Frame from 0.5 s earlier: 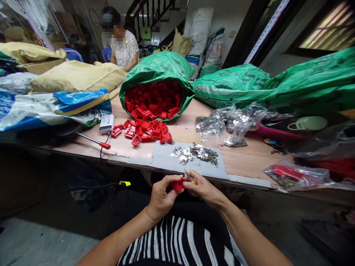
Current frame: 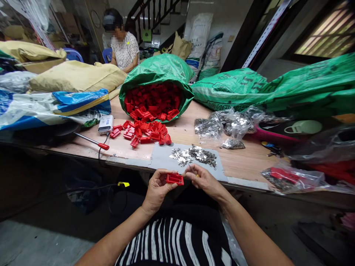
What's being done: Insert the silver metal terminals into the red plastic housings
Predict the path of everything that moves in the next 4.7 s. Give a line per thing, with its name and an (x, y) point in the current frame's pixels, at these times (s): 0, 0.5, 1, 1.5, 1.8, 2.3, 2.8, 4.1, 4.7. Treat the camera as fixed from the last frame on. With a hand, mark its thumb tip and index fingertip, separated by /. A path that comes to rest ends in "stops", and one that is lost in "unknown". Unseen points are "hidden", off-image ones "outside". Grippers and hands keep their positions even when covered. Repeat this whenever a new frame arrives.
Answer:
red plastic housing: (175, 179) (169, 174) (168, 175) (169, 170) (170, 170) (171, 172) (168, 167) stops
silver metal terminal: hidden hidden (182, 162) (184, 163) (179, 167) (180, 171) (176, 170) (173, 171) hidden
left hand: (177, 184)/(172, 173) (170, 176)/(166, 166) (169, 174)/(166, 165) (169, 169)/(167, 159) (170, 169)/(168, 158) (173, 173)/(172, 162) (172, 173)/(174, 162) (174, 174)/(173, 166) (172, 166)/(169, 167)
right hand: (186, 173)/(187, 173) (186, 163)/(184, 164) (185, 162)/(185, 164) (185, 163)/(186, 166) (178, 170)/(178, 173) (177, 177)/(179, 172) (181, 172)/(176, 169) (177, 173)/(174, 174) (183, 174)/(177, 167)

